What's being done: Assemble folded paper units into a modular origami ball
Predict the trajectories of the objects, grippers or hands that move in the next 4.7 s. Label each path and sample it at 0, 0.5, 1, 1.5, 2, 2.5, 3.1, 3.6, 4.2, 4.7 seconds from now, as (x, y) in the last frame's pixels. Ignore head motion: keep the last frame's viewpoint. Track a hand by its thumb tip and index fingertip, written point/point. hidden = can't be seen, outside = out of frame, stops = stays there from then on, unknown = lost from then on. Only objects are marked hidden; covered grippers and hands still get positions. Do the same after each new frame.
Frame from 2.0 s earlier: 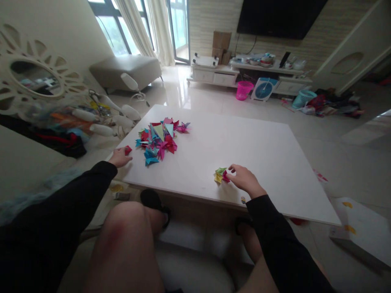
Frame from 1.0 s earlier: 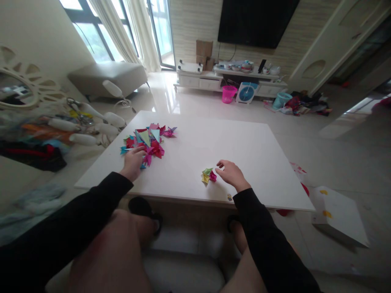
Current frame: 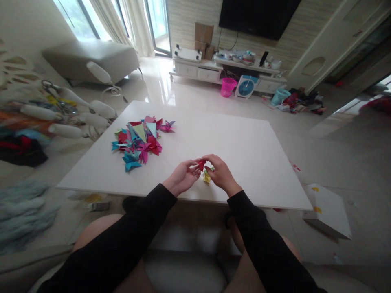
small red origami piece: (201, 164) (204, 164) (205, 164) (203, 161) (214, 173) (212, 186) (212, 183) (208, 182) (210, 184) (213, 185)
left hand: (198, 165)/(200, 160) (199, 167)/(202, 161) (204, 168)/(205, 164) (202, 166)/(201, 163) (196, 164)/(196, 161) (193, 163)/(194, 161) (193, 163)/(193, 161) (190, 165)/(192, 163) (114, 150)/(109, 147) (113, 149)/(111, 148)
right hand: (208, 168)/(200, 162) (207, 163)/(206, 164) (208, 163)/(211, 162) (203, 164)/(205, 164) (214, 172)/(214, 175) (212, 187)/(212, 188) (213, 183)/(212, 184) (206, 183)/(205, 185) (207, 181)/(207, 183) (217, 167)/(217, 171)

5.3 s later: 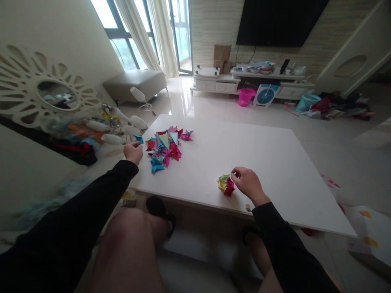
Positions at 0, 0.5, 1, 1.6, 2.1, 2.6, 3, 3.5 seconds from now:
small blue origami piece: (139, 140) (223, 166) (220, 165) (225, 166) (243, 175) (236, 176) stops
left hand: (144, 147)/(144, 145) (215, 167)/(216, 169) (214, 165)/(216, 167) (208, 169)/(210, 168) (207, 180)/(210, 179) (206, 187)/(209, 183) stops
right hand: (233, 174)/(232, 177) (239, 168)/(237, 172) (228, 170)/(223, 165) (233, 171)/(230, 172) (249, 179)/(246, 179) (243, 180)/(240, 180) (239, 181)/(236, 179) (240, 181)/(237, 179)

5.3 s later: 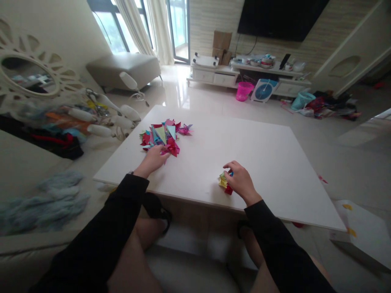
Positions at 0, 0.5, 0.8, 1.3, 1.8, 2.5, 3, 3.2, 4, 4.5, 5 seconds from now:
pale blue origami crane: hidden hidden hidden (187, 145) (212, 164) (217, 167) (217, 166) (218, 166) (218, 166) (219, 168) (218, 171)
left hand: (168, 154)/(168, 152) (157, 153)/(157, 156) unknown
right hand: (226, 172)/(223, 170) (226, 171)/(224, 170) (229, 170)/(226, 170) (233, 166)/(230, 166) (225, 164)/(221, 166) (220, 170)/(222, 173) (220, 170)/(222, 172) (221, 170)/(222, 172) (221, 170)/(222, 173) (220, 171)/(223, 173) (218, 173)/(220, 174)

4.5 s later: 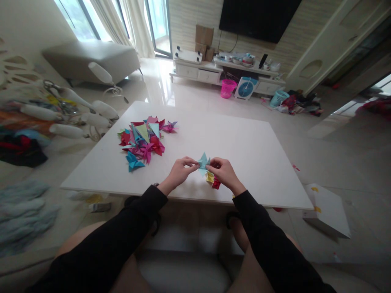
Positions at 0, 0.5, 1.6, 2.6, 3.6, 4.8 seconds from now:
pale blue origami crane: (204, 164) (204, 167) (260, 166) (257, 178) (251, 176) hidden
left hand: (200, 166)/(199, 166) (201, 167)/(200, 168) (197, 164)/(199, 163) (198, 164)/(199, 164) (197, 164)/(198, 164) (160, 163)/(158, 161)
right hand: (205, 166)/(209, 169) (204, 169)/(206, 170) (256, 167)/(258, 170) (262, 179)/(262, 176) (257, 177)/(256, 174) (241, 166)/(241, 162)

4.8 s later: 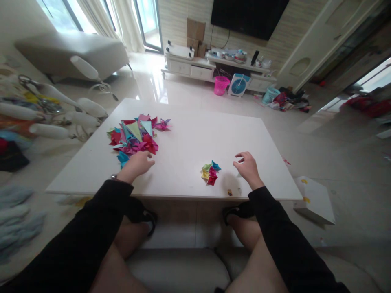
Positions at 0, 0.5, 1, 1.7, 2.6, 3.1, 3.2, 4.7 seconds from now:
blue origami crane: (123, 158) (136, 152) (151, 145) (203, 162) (201, 161) (202, 165) (202, 164) (255, 174)
right hand: (235, 162)/(235, 158) (230, 160)/(230, 157) (227, 158)/(227, 157) (205, 157)/(205, 162) (202, 161)/(204, 163) (201, 166)/(202, 166) (202, 166)/(203, 166) (260, 176)/(258, 175)

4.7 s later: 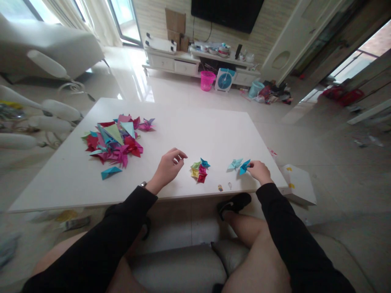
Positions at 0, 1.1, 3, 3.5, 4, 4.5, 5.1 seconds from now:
flat blue folded paper piece: (111, 173) (111, 173) hidden hidden (133, 169) (185, 166) (192, 166)
left hand: (182, 160)/(186, 160) (178, 160)/(182, 161) (135, 172)/(125, 172) unknown
right hand: (248, 169)/(247, 168) (247, 170)/(244, 169) (198, 168)/(196, 169) (208, 161)/(206, 161) (207, 161)/(205, 162) (191, 168)/(191, 169) (193, 167)/(195, 170)

